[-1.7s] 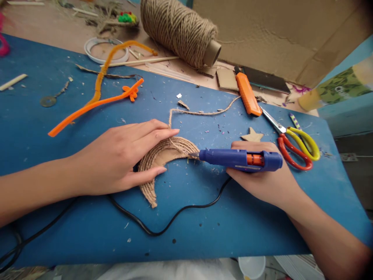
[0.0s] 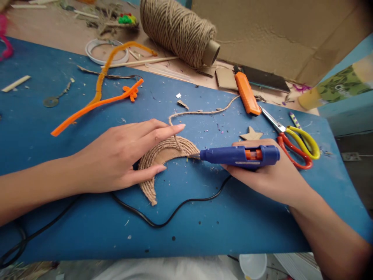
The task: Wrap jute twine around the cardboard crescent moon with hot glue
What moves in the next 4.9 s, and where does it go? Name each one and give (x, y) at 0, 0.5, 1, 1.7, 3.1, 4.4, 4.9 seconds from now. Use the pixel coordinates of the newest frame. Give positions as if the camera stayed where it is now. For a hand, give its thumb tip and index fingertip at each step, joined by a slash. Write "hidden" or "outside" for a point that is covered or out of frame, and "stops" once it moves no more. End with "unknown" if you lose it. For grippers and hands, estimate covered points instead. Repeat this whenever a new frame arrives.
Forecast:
blue hot glue gun: (240, 156) (235, 176) (319, 126) (233, 136) hidden (238, 154) (238, 154)
loose strand of jute twine: (201, 112) (201, 112) (201, 112) (201, 112) (211, 114) (228, 110) (213, 114)
left hand: (162, 160)/(183, 128) (164, 162)/(181, 132) (159, 159)/(181, 130) (160, 159)/(174, 134) (157, 153)/(168, 149) stops
right hand: (224, 165)/(237, 172) (227, 176)/(236, 183) (261, 140)/(271, 139) (233, 147)/(244, 114) (184, 143)/(190, 151) (184, 145)/(190, 151) (182, 145)/(183, 154)

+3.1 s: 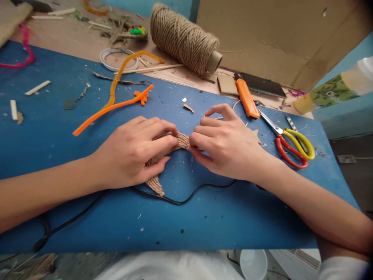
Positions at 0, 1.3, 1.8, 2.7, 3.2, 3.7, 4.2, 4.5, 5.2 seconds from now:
loose strand of jute twine: (216, 117) (231, 113) (218, 117) (217, 117) (204, 120) (208, 121) stops
small tan twine scrap: (187, 107) (187, 107) (187, 107) (187, 107) (187, 107) (187, 107) (219, 101) (218, 107) (218, 107)
thin dark metal sliver: (192, 110) (192, 110) (192, 110) (192, 110) (192, 110) (192, 110) (224, 84) (216, 100) (195, 148)
left hand: (166, 152)/(176, 149) (166, 153)/(177, 150) (167, 151)/(177, 148) (166, 151)/(180, 147) (166, 152)/(178, 147) (166, 152)/(178, 142) (167, 157)/(180, 143) (165, 155)/(180, 143) (168, 158)/(181, 149)
right hand: (191, 143)/(196, 151) (190, 145)/(196, 151) (189, 145)/(190, 153) (190, 143)/(187, 149) (205, 128)/(201, 139) (201, 107)/(201, 106) (221, 104)/(221, 103) (262, 130)/(267, 131) (204, 142)/(197, 152)

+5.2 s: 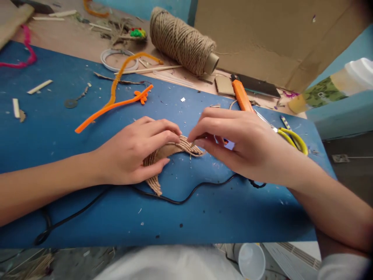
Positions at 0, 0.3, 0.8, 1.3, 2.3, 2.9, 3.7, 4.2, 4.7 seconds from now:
loose strand of jute twine: (232, 104) (232, 104) (232, 104) (232, 104) (232, 104) (219, 117) (227, 108) stops
thin dark metal sliver: (193, 144) (188, 149) (187, 146) (193, 137) (188, 137) hidden hidden hidden hidden
left hand: (167, 156)/(180, 146) (167, 154)/(177, 151) (166, 154)/(180, 150) (167, 152)/(180, 147) (172, 147)/(182, 144) (166, 152)/(176, 149) (168, 152)/(176, 150) (168, 153)/(177, 148) (166, 152)/(173, 140)
right hand: (201, 138)/(195, 148) (194, 142)/(190, 149) (192, 141)/(188, 147) (194, 135)/(192, 142) (189, 136)/(185, 144) (184, 145)/(185, 149) (189, 144)/(190, 150) (189, 144)/(191, 152) (184, 138)/(182, 144)

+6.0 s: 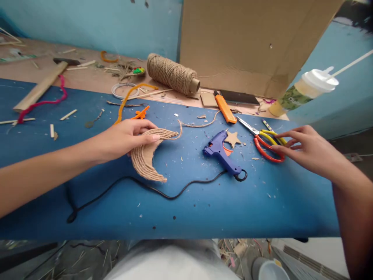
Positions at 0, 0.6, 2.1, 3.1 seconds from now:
twine-covered cardboard crescent moon: (145, 152) (158, 139) (143, 139) (136, 132)
red and yellow scissors: (263, 138) (271, 113) (182, 165) (175, 171)
left hand: (165, 138)/(159, 138) (167, 129)/(155, 121) (145, 122)/(134, 123) (143, 129)/(133, 106)
right hand: (270, 148)/(274, 144) (252, 139)/(256, 130) (168, 192)/(191, 183) (184, 161)/(152, 202)

